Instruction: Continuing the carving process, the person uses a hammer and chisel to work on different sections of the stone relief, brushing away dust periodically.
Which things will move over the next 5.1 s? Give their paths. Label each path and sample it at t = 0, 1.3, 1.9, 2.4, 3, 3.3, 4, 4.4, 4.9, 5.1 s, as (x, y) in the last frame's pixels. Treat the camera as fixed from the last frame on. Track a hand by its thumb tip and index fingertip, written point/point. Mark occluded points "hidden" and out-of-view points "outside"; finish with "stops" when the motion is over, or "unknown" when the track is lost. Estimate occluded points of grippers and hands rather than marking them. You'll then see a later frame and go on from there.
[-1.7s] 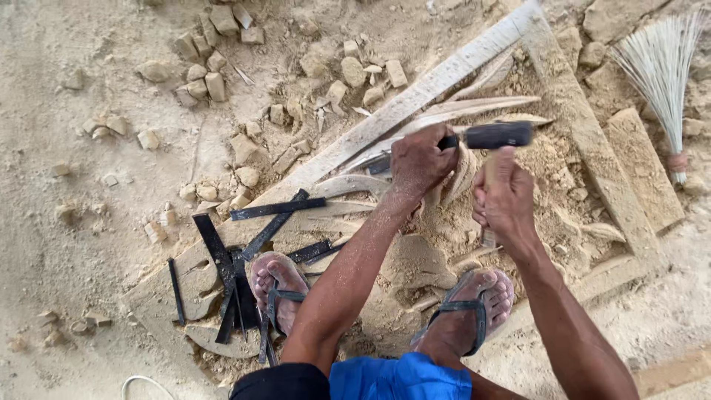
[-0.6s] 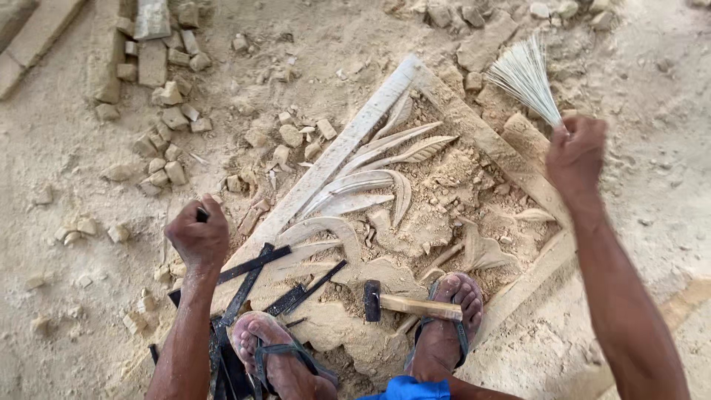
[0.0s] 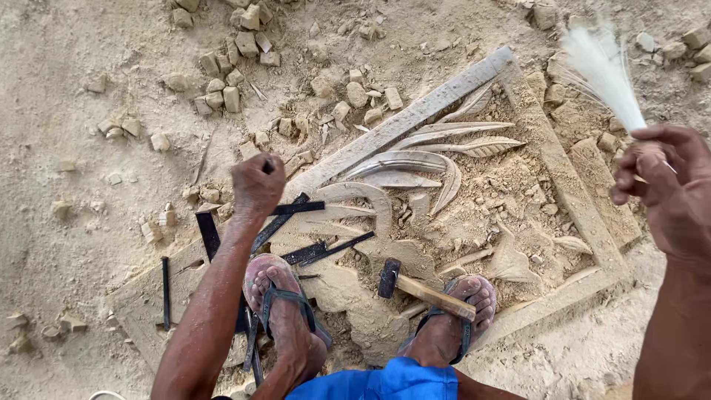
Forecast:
hammer with black head and wooden handle: (418, 290) (418, 290) (418, 290) (418, 290) (409, 296) (415, 294) (511, 233) (500, 218) (474, 199) (473, 196)
straw hand brush: (611, 87) (375, 165) (356, 183) (543, 150) (562, 84) stops
flat black chisel: (267, 169) (257, 192) (264, 182) (240, 219) (244, 256) stops
narrow black chisel: (338, 248) (338, 248) (338, 248) (338, 248) (345, 247) (346, 245) (402, 177) (399, 176) (407, 180) (407, 178)
left hand: (272, 156)/(276, 172) (270, 172)/(271, 185) (269, 165)/(272, 178) (259, 210)/(253, 221) (365, 247)/(353, 235) (365, 241)/(360, 234) (459, 186)/(460, 180) (447, 188)/(452, 180) (431, 191)/(445, 179) (432, 189)/(446, 176)
right hand: (646, 162)/(643, 132) (408, 176)/(394, 159) (362, 186)/(352, 175) (526, 197)/(531, 211) (389, 303)/(402, 307) (397, 298)/(403, 303) (506, 223)/(493, 234) (516, 211)/(482, 222) (485, 190)/(459, 206) (489, 185)/(462, 203)

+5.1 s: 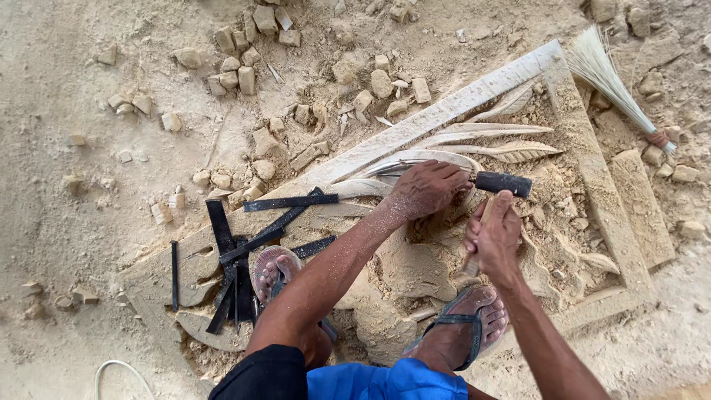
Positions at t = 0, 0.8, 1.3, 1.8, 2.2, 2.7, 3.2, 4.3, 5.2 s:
hammer with black head and wooden handle: (495, 203) (509, 184) (504, 177) (533, 191) (495, 165) (505, 159) (527, 160) (525, 211) (534, 174)
narrow black chisel: (424, 174) (416, 168) (409, 161) (422, 164) (420, 160) (420, 160) (420, 160) (431, 178) (439, 158)
left hand: (450, 190)/(467, 177) (457, 177)/(461, 165) (471, 170)/(463, 167) (482, 158)/(477, 149) (468, 156)/(464, 148) (462, 151)/(461, 144) (463, 152)/(462, 144) (471, 186)/(472, 173) (477, 156)/(479, 143)
right hand: (515, 194)/(483, 210) (521, 175)/(487, 193) (518, 169)/(480, 188) (556, 184)/(510, 193) (514, 151)/(484, 178) (528, 146)/(495, 171) (521, 151)/(494, 176) (528, 199)/(493, 214) (536, 169)/(501, 192)

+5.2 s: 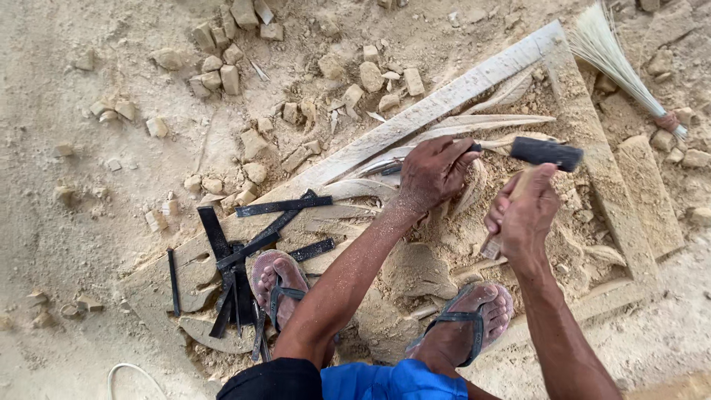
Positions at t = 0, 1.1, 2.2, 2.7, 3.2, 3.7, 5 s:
hammer with black head and wooden handle: (532, 174) (515, 174) (500, 202) (524, 233) (499, 199) (511, 186) (500, 172)
narrow black chisel: (431, 159) (409, 163) (421, 179) (430, 188) (423, 174) (415, 166) (409, 159)
left hand: (472, 154)/(474, 139) (448, 158)/(449, 147) (464, 185)/(469, 175) (467, 202)/(475, 196) (466, 191)/(469, 182) (450, 177)/(459, 167) (447, 164)/(450, 157)
right hand: (534, 166)/(498, 191) (510, 166)/(480, 188) (502, 195)/(477, 217) (542, 226)/(503, 240) (519, 188)/(486, 211) (519, 177)/(484, 196) (507, 163)/(481, 193)

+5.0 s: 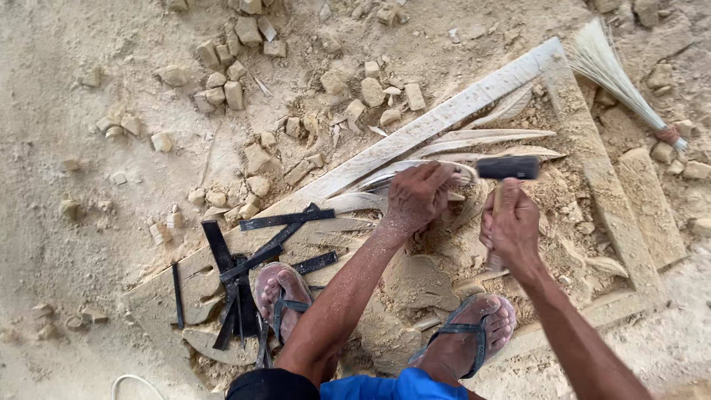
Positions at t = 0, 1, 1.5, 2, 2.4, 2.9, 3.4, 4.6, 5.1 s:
hammer with black head and wooden handle: (504, 189) (488, 193) (517, 214) (521, 204) (488, 194) (492, 183) (487, 185) (492, 190) (505, 178)
left hand: (451, 179)/(454, 172) (456, 176)/(457, 167) (460, 194)/(466, 188) (448, 195)/(462, 181) (446, 185)/(457, 176) (457, 181)/(454, 173) (456, 179)/(453, 170) (459, 176)/(456, 170) (454, 167)/(452, 156)
right hand: (511, 180)/(486, 209) (495, 186)/(473, 214) (531, 208)/(493, 224) (523, 196)/(487, 215) (492, 186)/(472, 213) (500, 173)/(475, 204) (498, 176)/(475, 203) (500, 179)/(479, 210) (511, 167)/(478, 195)

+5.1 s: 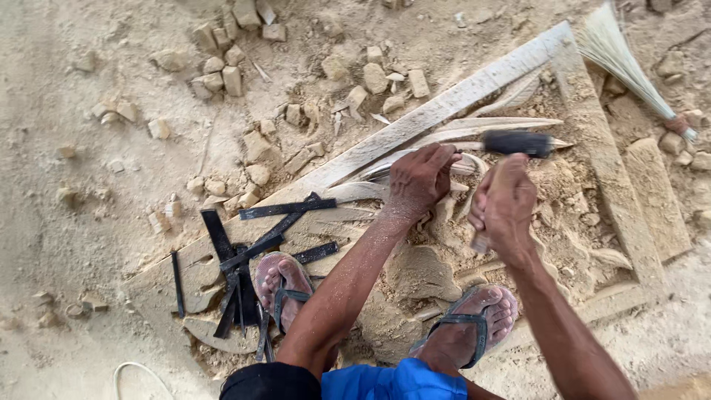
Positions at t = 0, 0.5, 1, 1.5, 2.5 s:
hammer with black head and wooden handle: (508, 164) (524, 199) (499, 180) (502, 182) (517, 210)
narrow black chisel: (414, 167) (444, 173) (418, 171) (411, 172) (418, 173)
left hand: (455, 154)/(453, 143) (491, 176)/(496, 158) (461, 164)/(461, 154) (462, 168)/(463, 157) (464, 175)/(471, 167)
right hand: (514, 153)/(480, 182) (527, 188)/(495, 212) (510, 168)/(481, 198) (505, 171)/(485, 203) (523, 202)/(494, 220)

